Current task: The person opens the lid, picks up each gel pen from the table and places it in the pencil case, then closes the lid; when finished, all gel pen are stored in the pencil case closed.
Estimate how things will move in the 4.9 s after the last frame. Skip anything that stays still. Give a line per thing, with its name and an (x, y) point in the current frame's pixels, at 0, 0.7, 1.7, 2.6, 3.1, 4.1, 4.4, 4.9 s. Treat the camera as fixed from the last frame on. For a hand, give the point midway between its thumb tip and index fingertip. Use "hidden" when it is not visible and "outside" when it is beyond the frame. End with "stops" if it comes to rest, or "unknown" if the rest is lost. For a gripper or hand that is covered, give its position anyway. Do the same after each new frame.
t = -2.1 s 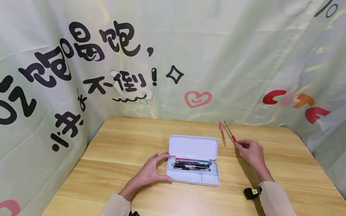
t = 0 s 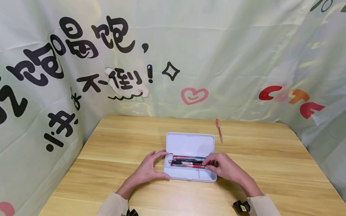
pink gel pen: (220, 131) (220, 131) (219, 131) (220, 132) (220, 132) (195, 149) (190, 156) (188, 161)
right hand: (207, 168) (208, 165) (225, 137) (231, 141) (234, 142) (212, 155) (208, 160) (206, 164)

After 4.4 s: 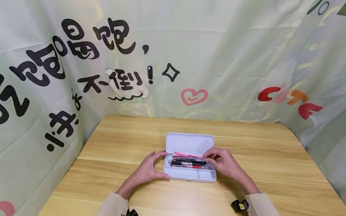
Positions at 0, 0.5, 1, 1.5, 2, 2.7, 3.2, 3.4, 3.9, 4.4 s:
lavender pencil case: (190, 158) (190, 158) (190, 158) (190, 158) (190, 158) (190, 164) (190, 167) stops
right hand: (208, 160) (205, 164) (206, 161) (215, 156) (217, 157) (218, 160) (218, 161) (217, 165) (216, 167) (216, 168)

